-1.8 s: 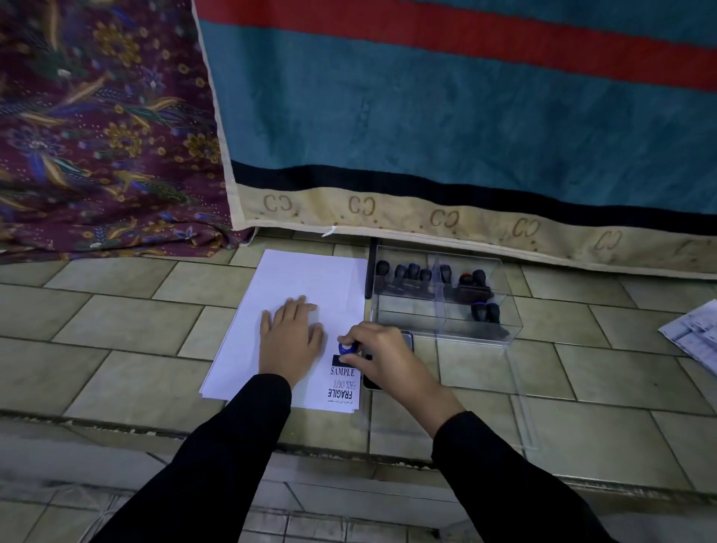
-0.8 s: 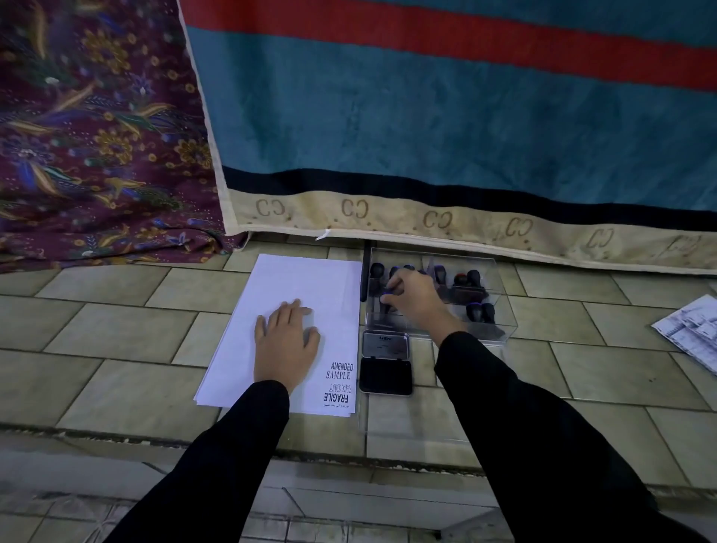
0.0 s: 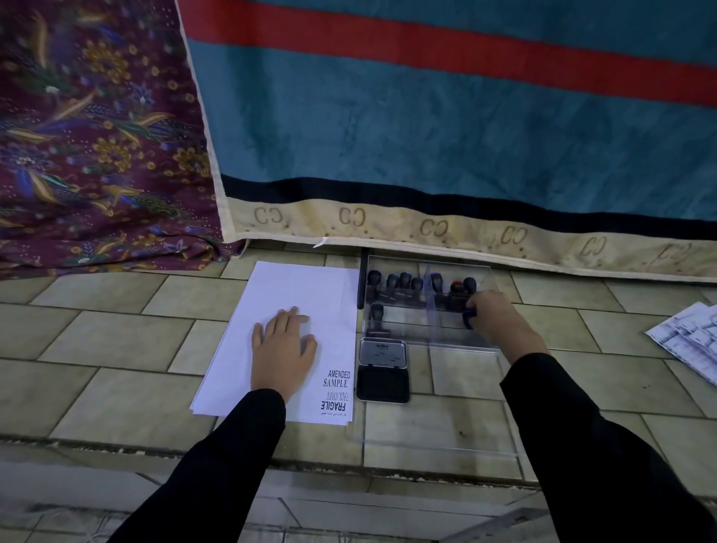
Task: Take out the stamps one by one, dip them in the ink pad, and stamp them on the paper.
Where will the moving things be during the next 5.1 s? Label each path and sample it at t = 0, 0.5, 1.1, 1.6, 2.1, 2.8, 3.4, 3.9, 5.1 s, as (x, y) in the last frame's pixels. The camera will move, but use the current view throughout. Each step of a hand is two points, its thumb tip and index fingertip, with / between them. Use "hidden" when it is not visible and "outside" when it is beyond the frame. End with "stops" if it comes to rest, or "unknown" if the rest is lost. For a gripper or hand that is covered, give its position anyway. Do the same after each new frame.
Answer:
black stamp with purple top: (470, 316) (461, 300) (388, 364) (387, 372) (363, 348) (340, 352) (340, 350) (411, 301) (398, 315)
left hand: (306, 335)/(305, 317) (298, 325)/(304, 312) (376, 397)/(367, 339) (376, 400)/(366, 343) (312, 331)/(314, 315) (309, 335)/(310, 319) stops
right hand: (471, 316)/(471, 307) (460, 302)/(462, 282) (382, 359)/(376, 341) (380, 373)/(379, 356) (360, 346)/(357, 326) (334, 350)/(332, 332) (335, 347)/(334, 332) (411, 289)/(415, 282) (473, 312)/(476, 301)

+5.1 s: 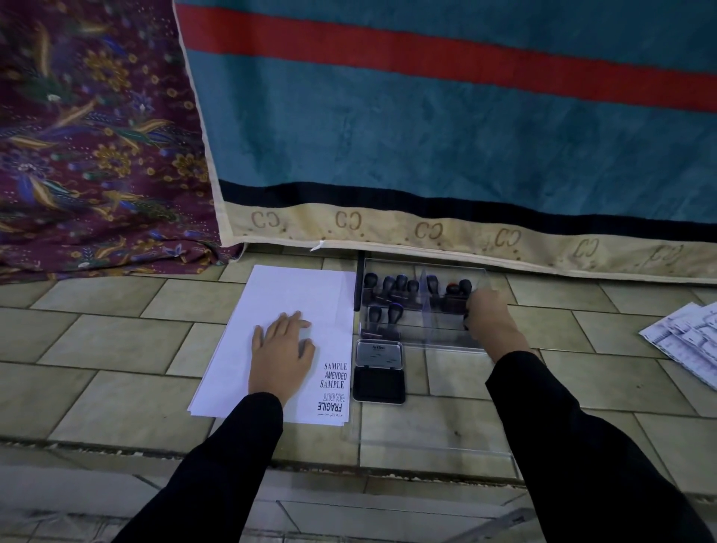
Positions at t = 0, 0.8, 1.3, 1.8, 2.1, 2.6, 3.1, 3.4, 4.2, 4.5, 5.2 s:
black stamp with blue top: (469, 319) (412, 315) (381, 370) (381, 375) (359, 343) (336, 344) (336, 348) (337, 350) (410, 308) (409, 313) (410, 318)
left hand: (303, 340)/(308, 324) (329, 337)/(325, 318) (373, 405)/(361, 358) (373, 402)/(361, 358) (307, 329)/(309, 314) (308, 335)/(306, 319) stops
right hand: (468, 314)/(471, 303) (414, 312)/(412, 294) (378, 369)/(375, 353) (375, 377)/(370, 358) (361, 341)/(357, 324) (337, 338)/(333, 326) (337, 344)/(332, 331) (337, 348)/(332, 331) (419, 302)/(413, 295) (421, 307)/(412, 304) (434, 281)/(430, 284)

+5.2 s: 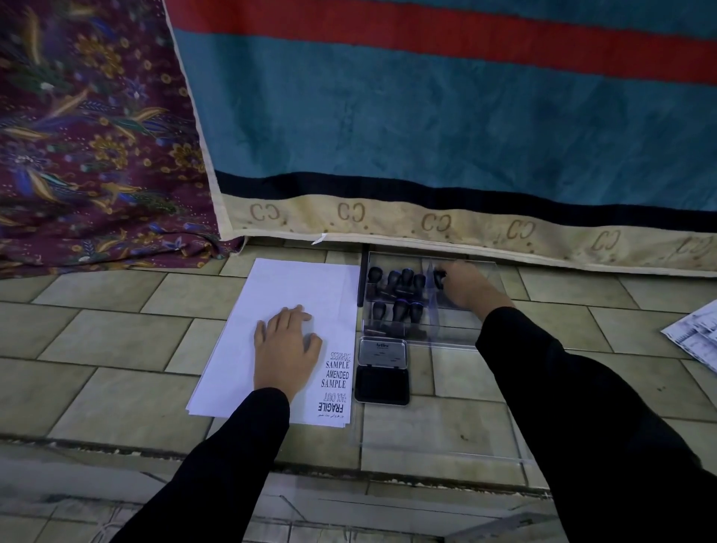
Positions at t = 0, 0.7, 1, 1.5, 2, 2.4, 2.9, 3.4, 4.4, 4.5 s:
black stamp with purple top: (440, 279) (441, 275) (443, 274) (412, 307) (382, 369) (380, 372) (381, 366) (338, 329) (342, 335) (341, 336)
left hand: (309, 335)/(309, 319) (309, 335)/(309, 319) (309, 335)/(309, 318) (302, 323)/(308, 311) (371, 393)/(361, 335) (377, 405)/(365, 337) (327, 329)/(322, 307) (311, 327)/(301, 308) stops
right hand: (442, 275)/(437, 279) (444, 281)/(441, 262) (442, 276)/(443, 262) (408, 312)/(407, 291) (374, 372)/(370, 348) (374, 377)/(373, 353) (375, 369)/(371, 344) (333, 329)/(332, 310) (337, 335)/(337, 318) (337, 339)/(337, 321)

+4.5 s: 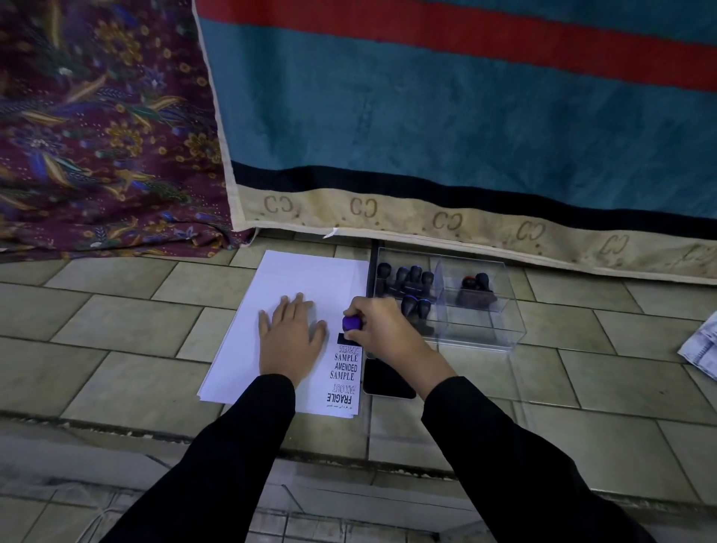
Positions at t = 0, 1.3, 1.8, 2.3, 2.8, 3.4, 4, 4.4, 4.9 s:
black stamp with purple top: (351, 329) (464, 315) stops
wide stamp with red top: (468, 287) (468, 287) (469, 282) (471, 277) (477, 268) (415, 330) (395, 365) (395, 365) (394, 372)
left hand: (319, 319)/(310, 300) (317, 320)/(309, 300) (317, 319)/(310, 300) (318, 319)/(310, 300) (317, 317)/(310, 300) (294, 307)/(305, 292) (381, 399)/(372, 336) stops
right hand: (347, 332)/(347, 314) (471, 306)/(469, 301) (472, 277)/(471, 279) (466, 277)/(475, 274) (478, 260)/(477, 254) (413, 329)/(410, 307) (387, 365)/(385, 343) (386, 364)/(386, 345) (388, 377)/(388, 358)

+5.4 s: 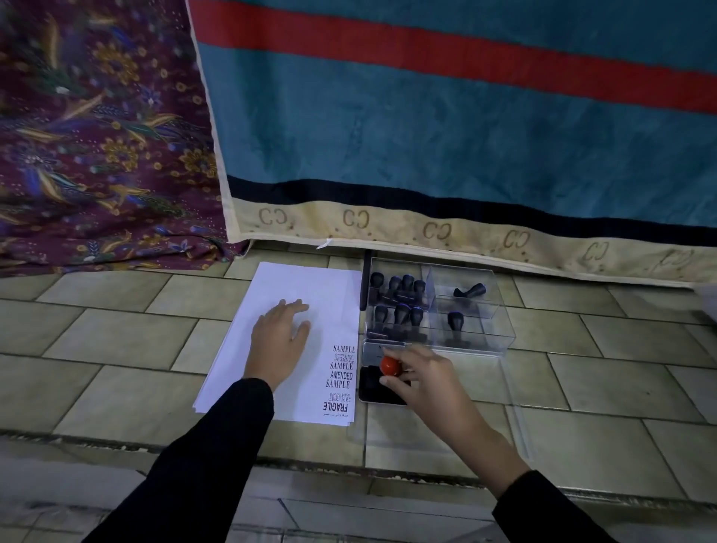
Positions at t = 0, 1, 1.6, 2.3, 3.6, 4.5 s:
wide stamp with red top: (387, 374) (345, 318) (340, 322) (339, 325) (486, 314) (481, 325)
right hand: (381, 379)/(381, 349) (340, 315)/(341, 302) (334, 318)/(336, 304) (338, 327)/(338, 316) (483, 304)/(482, 300) (470, 291)/(467, 288)

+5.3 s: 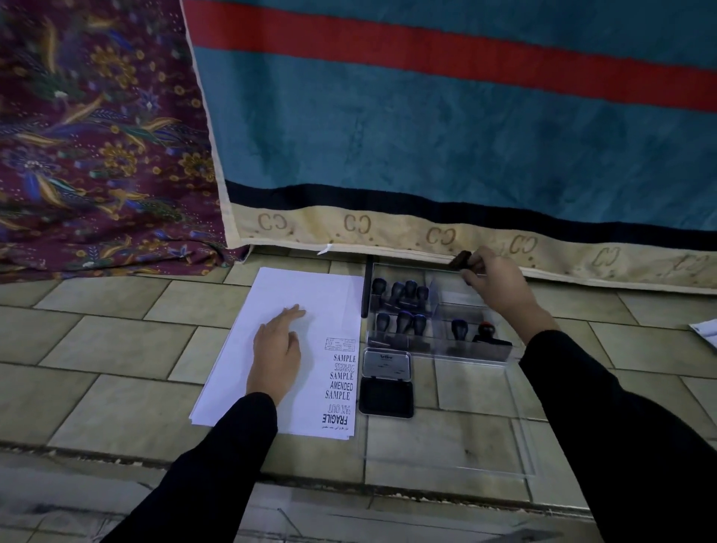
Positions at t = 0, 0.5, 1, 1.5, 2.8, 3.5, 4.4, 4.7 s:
black stamp with blue top: (465, 263) (402, 362) (389, 378) (387, 388) (347, 318) (345, 323) (444, 264) (476, 312)
left hand: (286, 335)/(301, 310) (324, 335)/(328, 321) (379, 416)/(368, 350) (380, 414)/(368, 353) (303, 333)/(302, 315) stops
right hand: (462, 272)/(470, 266) (392, 374)/(396, 355) (382, 381)/(382, 362) (381, 386)/(379, 371) (347, 315)/(342, 304) (348, 318)/(347, 314) (447, 258)/(452, 241) (476, 305)/(480, 298)

